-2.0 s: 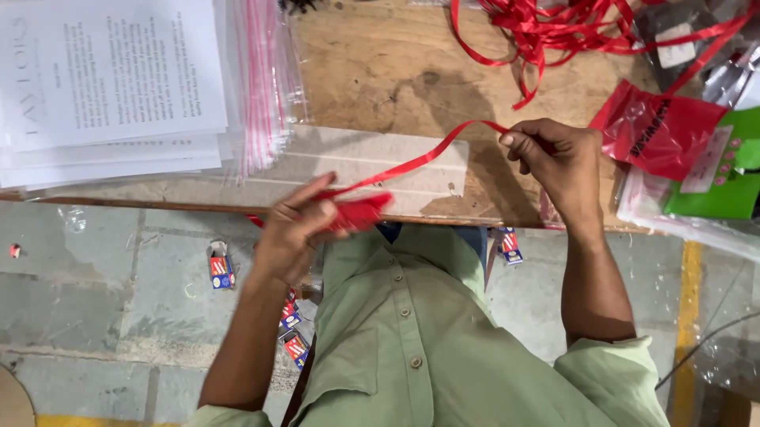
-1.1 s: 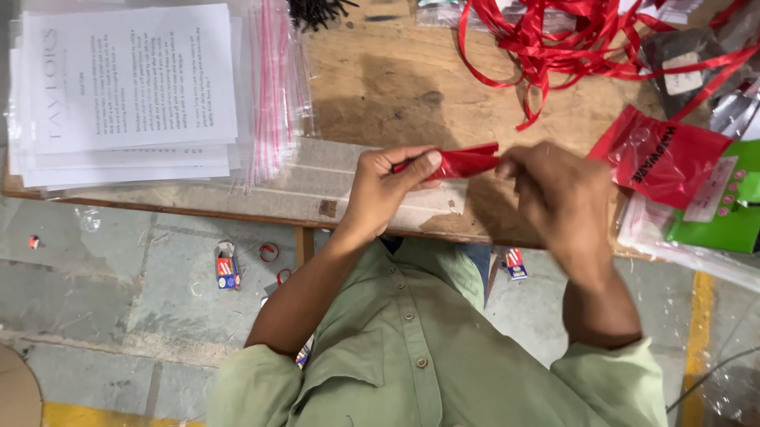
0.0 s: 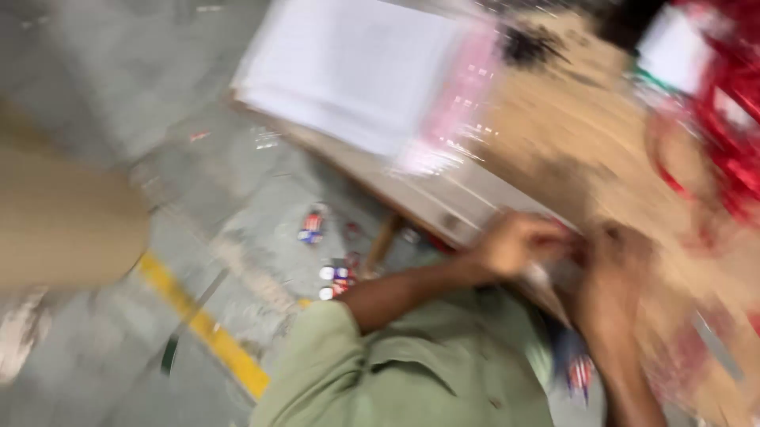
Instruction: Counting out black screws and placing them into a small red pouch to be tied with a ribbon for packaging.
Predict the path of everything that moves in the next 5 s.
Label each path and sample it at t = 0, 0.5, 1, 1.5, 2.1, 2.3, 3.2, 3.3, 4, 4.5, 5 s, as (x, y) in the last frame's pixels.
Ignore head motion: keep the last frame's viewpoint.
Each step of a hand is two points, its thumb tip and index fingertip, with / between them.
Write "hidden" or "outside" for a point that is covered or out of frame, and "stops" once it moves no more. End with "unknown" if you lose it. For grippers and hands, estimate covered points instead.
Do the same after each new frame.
small folded red plastic pouch: (563, 237) (577, 229) (545, 227) (547, 233) (542, 259) (547, 266) (553, 250) (591, 237) (546, 228) (548, 243) (546, 254)
strip of red satin ribbon: hidden hidden (553, 241) (552, 253) (543, 256) (548, 262) (449, 220) (467, 223) (553, 238) (547, 241) (540, 243)
left hand: (565, 251)/(577, 241) (567, 249)/(571, 236) (547, 238)/(542, 235) (547, 250)/(539, 247) (531, 259)/(526, 259) (531, 266)/(529, 266) (552, 243)/(562, 233) (564, 225)/(572, 216) (554, 230)/(554, 226) (546, 239)/(549, 243) (537, 253)/(539, 244)
right hand: (575, 269)/(589, 238) (585, 244)/(607, 235) (568, 255)/(575, 240) (579, 255)/(582, 246) (582, 271)/(568, 261) (586, 263)/(568, 251) (574, 274)/(558, 246) (577, 250)/(569, 228) (574, 238)/(567, 233) (563, 247)/(565, 230) (559, 253)/(558, 244)

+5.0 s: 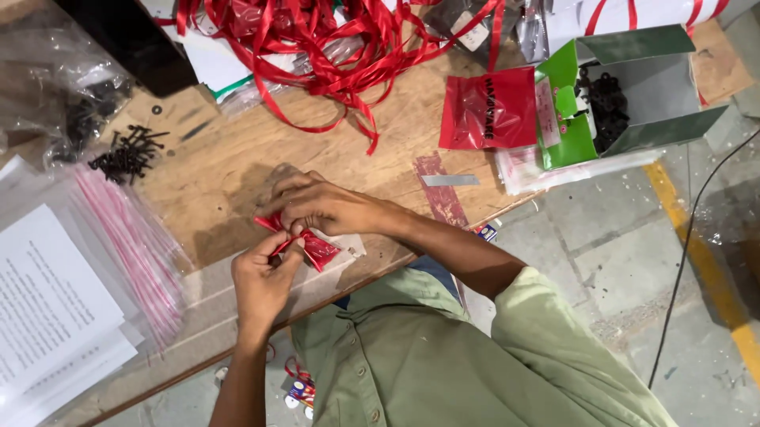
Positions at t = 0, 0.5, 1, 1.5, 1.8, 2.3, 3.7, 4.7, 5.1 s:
small folded red plastic pouch: (302, 240) (300, 230) (286, 211) (284, 214) (274, 215) (286, 223) (298, 230) (291, 217) (289, 250)
left hand: (300, 243)/(295, 233) (302, 245)/(293, 227) (294, 222)/(288, 213) (284, 218)/(294, 213) (289, 220)/(296, 216) (287, 219)/(295, 218) (287, 238)/(289, 232) (282, 242)/(290, 242) (276, 246)/(288, 252)
right hand: (304, 232)/(291, 233) (293, 225)/(293, 222) (311, 233)/(291, 196) (297, 225)/(285, 211) (297, 222)/(292, 209) (289, 229)/(284, 215) (305, 222)/(306, 221) (300, 260)/(296, 255) (303, 237)/(310, 239)

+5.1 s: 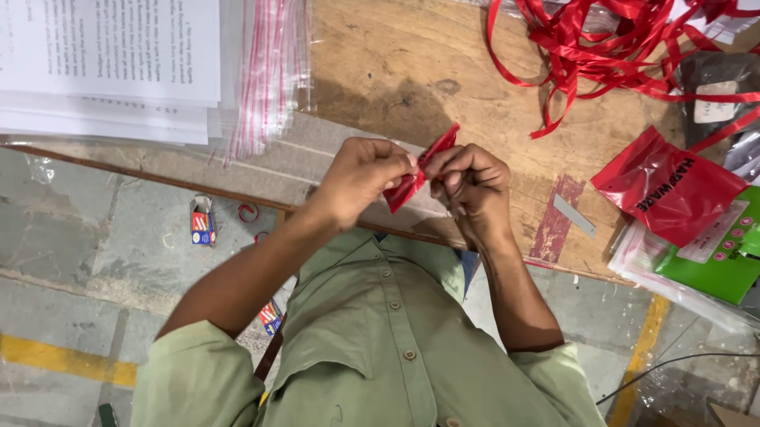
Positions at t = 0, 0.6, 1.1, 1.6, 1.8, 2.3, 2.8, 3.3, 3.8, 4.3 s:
small folded red plastic pouch: (419, 170) (432, 183) (442, 178) (442, 179) (442, 193) (419, 167) (431, 117) (427, 128) (426, 139) (434, 161)
strip of red satin ribbon: (420, 172) (430, 181) (442, 178) hidden hidden hidden (441, 129) (429, 133) (427, 135) (423, 143)
left hand: (411, 157)/(412, 170) (408, 180)/(415, 181) (419, 183)/(433, 187) (426, 196)/(434, 174) (431, 210)/(446, 198) (430, 139)/(440, 139) (436, 132)/(435, 130) (422, 130)/(430, 137) (420, 134)/(427, 141) (433, 152)/(433, 151)
right hand: (444, 169)/(448, 175) (458, 164)/(469, 174) (475, 154)/(479, 159) (467, 148)/(461, 160) (480, 146)/(472, 161) (442, 172)/(445, 161) (441, 120)/(466, 107) (457, 110)/(455, 116) (445, 128)/(427, 115) (430, 134)/(425, 126)

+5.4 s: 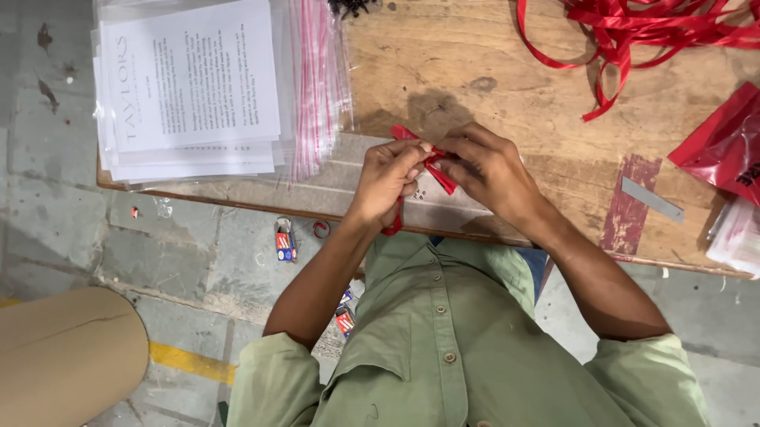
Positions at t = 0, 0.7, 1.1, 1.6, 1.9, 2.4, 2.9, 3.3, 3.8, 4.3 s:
small folded red plastic pouch: (427, 160) (438, 156) (448, 162) (440, 150) (443, 146) (427, 138) (424, 155) (435, 162) (426, 155) (425, 156)
left hand: (424, 146)/(429, 156) (424, 156)/(425, 153) (428, 165)/(433, 159) (424, 157)/(433, 162) (435, 155)/(447, 156) (425, 161)/(424, 151) (421, 160)/(423, 145) (424, 168)/(432, 155) (415, 152)/(424, 149) (421, 155)/(427, 158)
right hand: (450, 170)/(438, 144) (446, 146)/(456, 146) (461, 136)/(474, 142) (456, 170)/(461, 172) (450, 161)/(449, 159) (452, 164)/(425, 141) (439, 142)/(434, 137) (443, 154)/(433, 150) (439, 177)/(436, 155) (435, 169)/(434, 154)

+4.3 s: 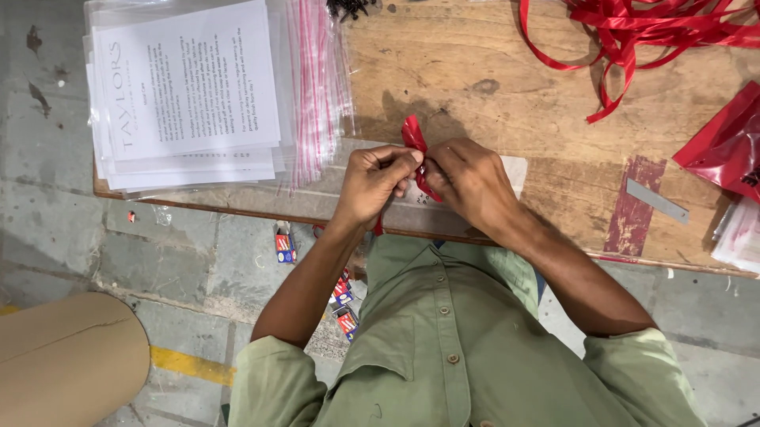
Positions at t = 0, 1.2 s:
right hand: (430, 170)/(428, 155) (438, 155)/(439, 150)

